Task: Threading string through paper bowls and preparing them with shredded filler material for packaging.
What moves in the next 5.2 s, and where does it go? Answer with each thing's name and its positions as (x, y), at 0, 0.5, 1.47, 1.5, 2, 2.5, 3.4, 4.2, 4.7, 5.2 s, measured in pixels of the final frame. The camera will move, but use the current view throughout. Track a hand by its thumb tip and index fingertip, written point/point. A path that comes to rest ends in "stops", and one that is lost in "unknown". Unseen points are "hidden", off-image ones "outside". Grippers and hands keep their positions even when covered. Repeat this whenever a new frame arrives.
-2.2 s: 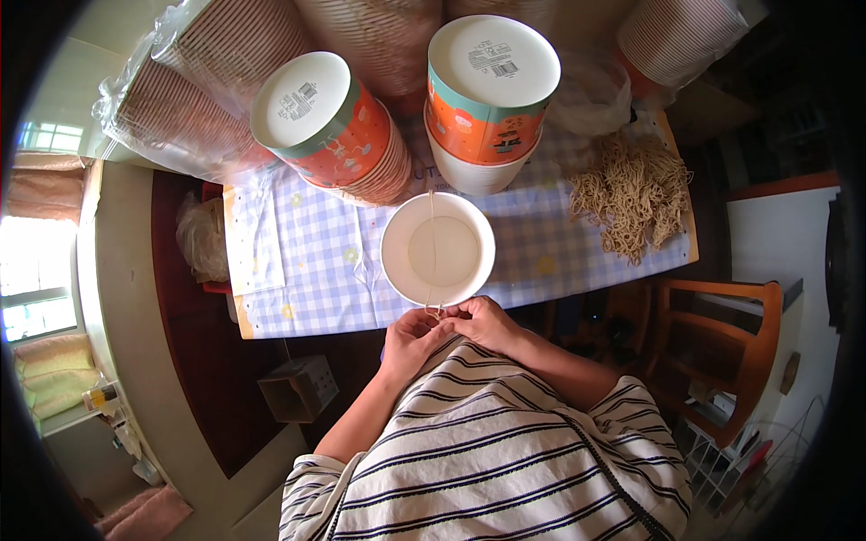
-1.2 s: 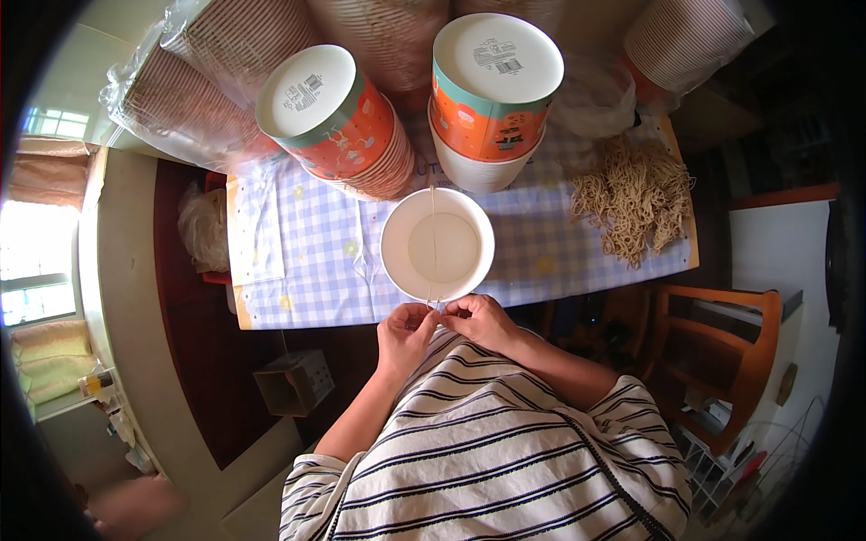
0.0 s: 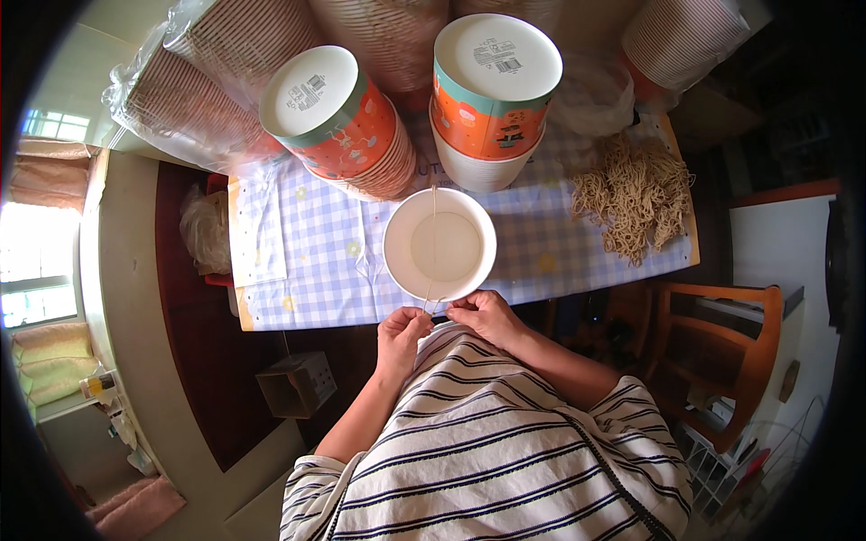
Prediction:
left hand: (424, 313)/(426, 317) (426, 318)/(428, 321) (440, 329)/(437, 318) (441, 329)/(437, 318) (438, 325)/(436, 324) (435, 321)/(436, 325) (433, 325)/(435, 326) (438, 331)/(439, 328) stops
right hand: (448, 312)/(446, 311) (451, 328)/(450, 317) (447, 322)/(444, 315) (447, 322)/(443, 315) (448, 325)/(446, 318) (450, 323)/(448, 318) (450, 321)/(451, 317) (453, 316)/(453, 312) (453, 329)/(444, 317) (448, 319)/(451, 316)

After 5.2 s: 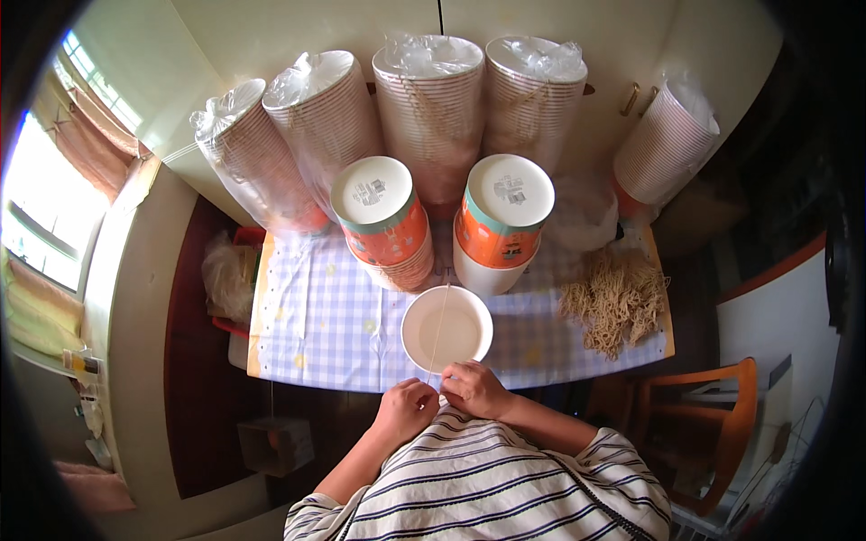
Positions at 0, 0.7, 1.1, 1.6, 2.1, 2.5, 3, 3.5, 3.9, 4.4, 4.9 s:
orange paper bowl with white inside: (447, 329) (445, 325) (446, 329) (445, 337) (446, 346) (447, 352) (442, 352) stops
beige string handle: (440, 330) (453, 328) (502, 338) (478, 324) (477, 330) (467, 340) (464, 343) (459, 338) stops
left hand: (434, 399)/(434, 397) (460, 402)/(465, 392) (441, 379)/(453, 370) (444, 369)/(443, 357) (448, 381)/(448, 367) (442, 383)/(439, 364) (437, 386)/(437, 375) (432, 383)/(429, 372) (428, 388)/(426, 370) (425, 390)/(422, 368) (422, 384)/(423, 374)
right hand: (446, 391)/(449, 388) (473, 351)/(449, 332) (510, 305)/(507, 297) (473, 362)/(476, 345) (462, 375)/(463, 368) (456, 389)/(460, 382) (449, 380)/(452, 376) (455, 371)/(461, 370) (455, 371)/(458, 367) (440, 385)/(444, 380) (440, 378)/(444, 376)

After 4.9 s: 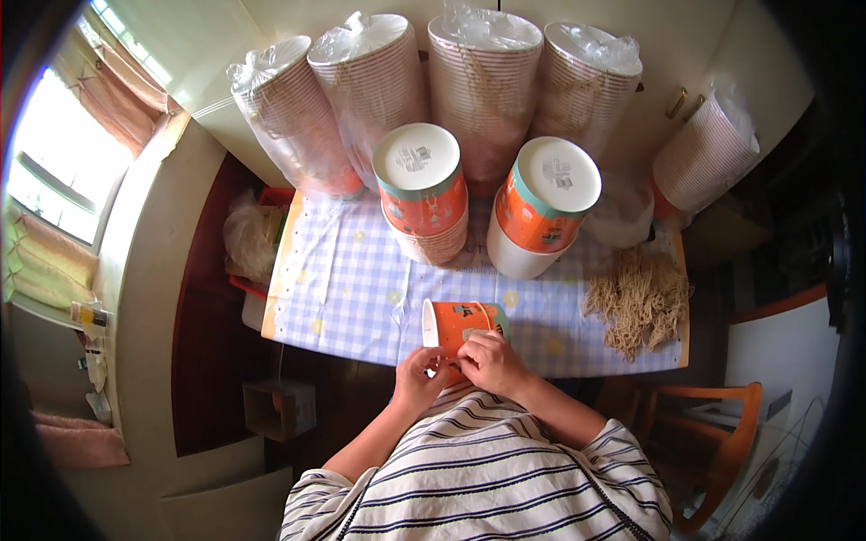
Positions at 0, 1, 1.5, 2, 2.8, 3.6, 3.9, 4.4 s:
left hand: (442, 363)/(444, 353) (446, 359)/(446, 345) (451, 360)/(450, 340) (453, 355)/(453, 338) (454, 359)/(452, 337) (450, 358)/(450, 341) (449, 364)/(445, 328) (446, 364)/(438, 331)

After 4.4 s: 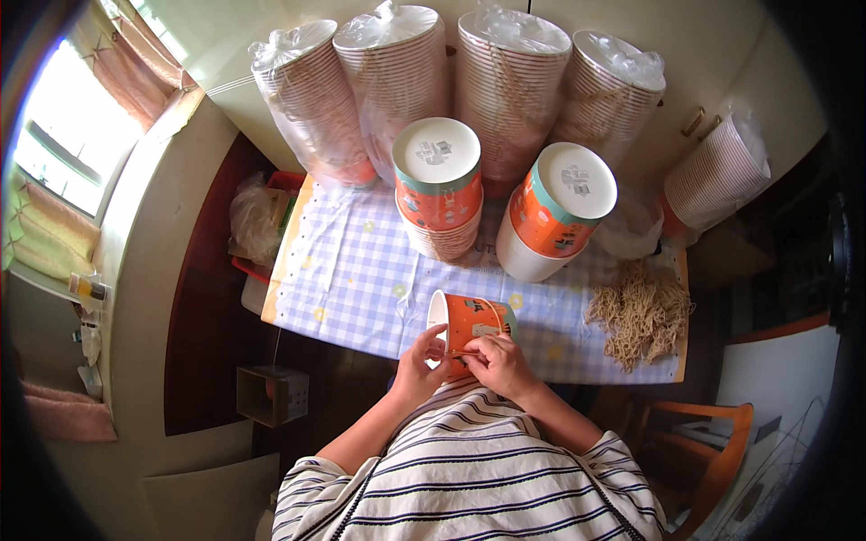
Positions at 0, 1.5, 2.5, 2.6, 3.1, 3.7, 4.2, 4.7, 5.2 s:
orange paper bowl with white inside: (470, 327) (471, 326) (472, 322) (472, 322) (472, 326) (464, 315) (446, 341) (442, 326) (441, 330)
beige string handle: (497, 316) (499, 321) (500, 322) (501, 322) (501, 323) hidden hidden hidden (449, 344)
left hand: (448, 360)/(443, 325) (449, 359)/(442, 329) (454, 355)/(449, 326) (454, 355)/(449, 326) (453, 355)/(446, 325) (447, 358)/(453, 351) (444, 343)/(449, 334) (450, 361)/(454, 353) (444, 355)/(442, 342)
right hand: (466, 358)/(472, 352) (461, 360)/(463, 358) (462, 357)/(469, 355) (462, 357)/(469, 355) (462, 358)/(469, 357) (501, 306)/(511, 287) (469, 341)/(474, 327) (458, 340)/(465, 323) (453, 346)/(458, 343)

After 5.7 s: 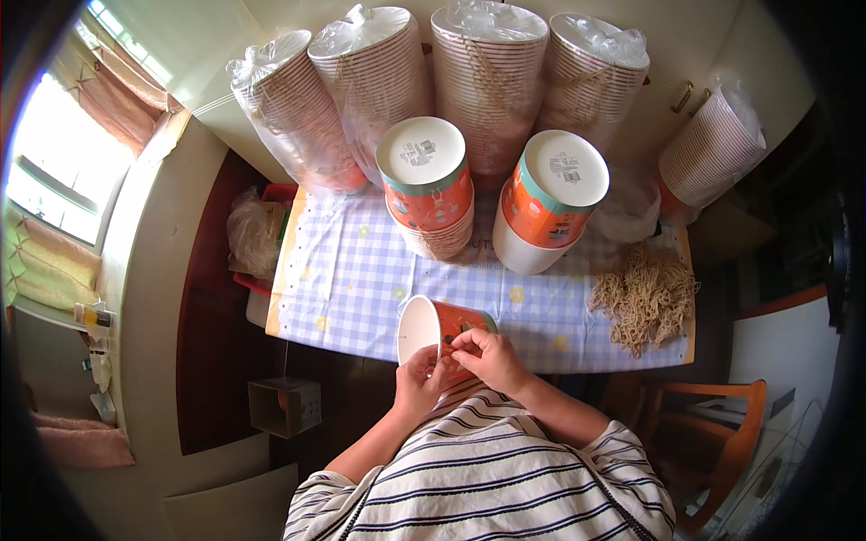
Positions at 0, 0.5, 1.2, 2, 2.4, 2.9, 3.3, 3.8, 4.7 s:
orange paper bowl with white inside: (444, 331) (444, 332) (442, 333) (443, 329) (445, 319) (428, 289) (422, 98) (411, 158) (414, 171)
beige string handle: (451, 350) (445, 349) (442, 354) (458, 364) (470, 345) (468, 334) (466, 169) (440, 186) (428, 202)
left hand: (446, 358)/(445, 350) (438, 356)/(435, 355) (440, 356)/(431, 356) (428, 352)/(428, 351) (429, 352)/(430, 348) (416, 367)/(416, 355) (422, 339)/(418, 324) (434, 347)/(436, 340) (442, 345)/(444, 339)
right hand: (455, 351)/(457, 348) (454, 352)/(457, 348) (450, 355)/(454, 353) (482, 356)/(480, 349) (498, 334)/(503, 328) (515, 310)/(520, 305) (551, 150)/(546, 144) (465, 153)/(460, 154) (445, 169)/(443, 169)

